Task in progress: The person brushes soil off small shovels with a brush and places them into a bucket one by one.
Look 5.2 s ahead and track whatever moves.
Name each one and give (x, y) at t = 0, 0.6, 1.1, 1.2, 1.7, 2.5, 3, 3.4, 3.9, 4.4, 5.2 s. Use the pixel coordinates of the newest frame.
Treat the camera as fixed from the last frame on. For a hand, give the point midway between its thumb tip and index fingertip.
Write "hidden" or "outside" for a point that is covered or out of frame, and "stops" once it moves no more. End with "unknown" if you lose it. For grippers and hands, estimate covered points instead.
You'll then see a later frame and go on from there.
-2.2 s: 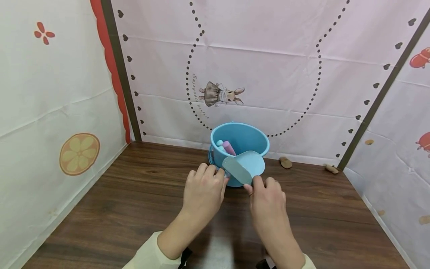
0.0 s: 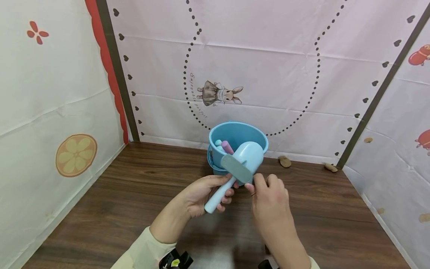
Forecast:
gray-green cleaning brush: (240, 171) (257, 164) (273, 158) (276, 158) (253, 165) (264, 161) (235, 175) (281, 158) (280, 158) (278, 157) (283, 157)
light blue plastic shovel: (235, 174) (238, 176) (238, 176) (239, 176) (239, 177) (235, 173) (237, 172) (237, 174) (236, 173) (237, 166) (238, 155)
right hand: (242, 184) (257, 177) (270, 172) (270, 172) (254, 178) (262, 177) (238, 188) (276, 172) (277, 173) (276, 173) (279, 171)

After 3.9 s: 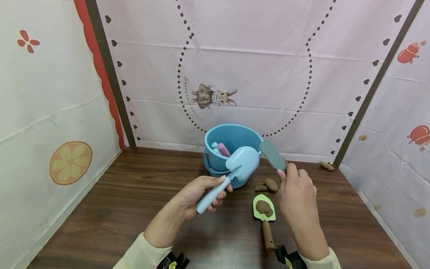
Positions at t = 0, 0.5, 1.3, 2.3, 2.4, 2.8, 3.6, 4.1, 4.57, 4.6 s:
light blue plastic shovel: (232, 176) (232, 168) (233, 157) (237, 153) (236, 154) (237, 157) (235, 156) (233, 155) stops

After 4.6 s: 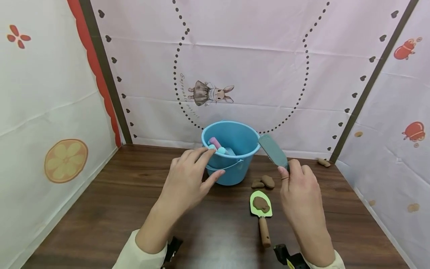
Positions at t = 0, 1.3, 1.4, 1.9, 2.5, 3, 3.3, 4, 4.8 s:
gray-green cleaning brush: (276, 154) (277, 155) (277, 154) (280, 153) (279, 153) (259, 159) (246, 165) (231, 173) (247, 163)
green shovel with wooden handle: (262, 216) (264, 217) (264, 217) (263, 215) (254, 204) (233, 186) (222, 173) (226, 170) (226, 172)
brown clump of soil: (261, 203) (262, 204) (262, 204) (262, 203) (260, 195) (247, 179) (234, 170) (240, 166) (242, 169)
left hand: (211, 162) (255, 216) (255, 218) (255, 226) (239, 213) (219, 190) (208, 177) (208, 175) (211, 174)
right hand: (273, 169) (274, 169) (274, 169) (277, 169) (275, 167) (258, 174) (245, 180) (232, 188) (245, 179)

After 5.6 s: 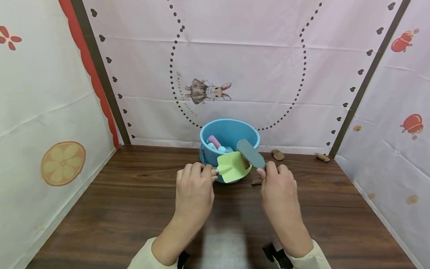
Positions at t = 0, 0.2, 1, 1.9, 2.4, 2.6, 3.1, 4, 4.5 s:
gray-green cleaning brush: (254, 157) (234, 168) (256, 156) (230, 174) (257, 160) (234, 171) (255, 160) (265, 157) (265, 154)
brown clump of soil: (246, 161) (244, 161) (227, 231) stops
right hand: (251, 173) (237, 180) (254, 173) (235, 185) (254, 175) (239, 182) (253, 175) (265, 171) (264, 168)

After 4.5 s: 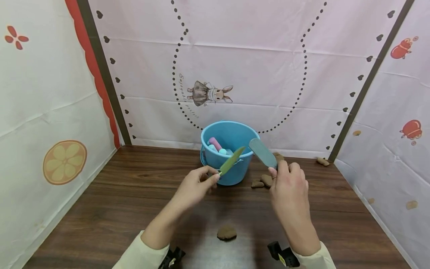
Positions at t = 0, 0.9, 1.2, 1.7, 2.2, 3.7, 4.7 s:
gray-green cleaning brush: (265, 156) (227, 174) (246, 162) (225, 173) (255, 156) (236, 167) (272, 153)
green shovel with wooden handle: (223, 170) (228, 173) (230, 177) (231, 172) (233, 180) (229, 175) (232, 180)
left hand: (213, 176) (216, 175) (218, 178) (218, 177) (221, 180) (218, 177) (220, 181)
right hand: (264, 171) (232, 183) (247, 175) (231, 182) (251, 171) (241, 178) (268, 168)

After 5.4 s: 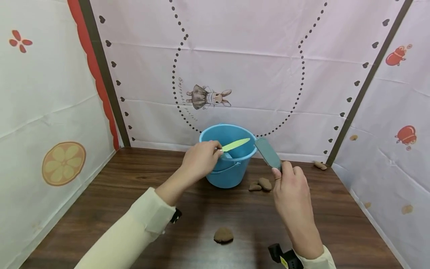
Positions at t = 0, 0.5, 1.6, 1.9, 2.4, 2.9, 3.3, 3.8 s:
gray-green cleaning brush: (270, 156) (269, 156) (266, 159) (266, 159) (266, 159) (259, 190) (259, 209) (259, 211)
left hand: (215, 150) (213, 145) (217, 144) (213, 142) (187, 156) (187, 161) (186, 164) (189, 167)
right hand: (267, 169) (266, 170) (263, 174) (264, 174) (264, 173) (258, 204) (257, 219) (253, 224)

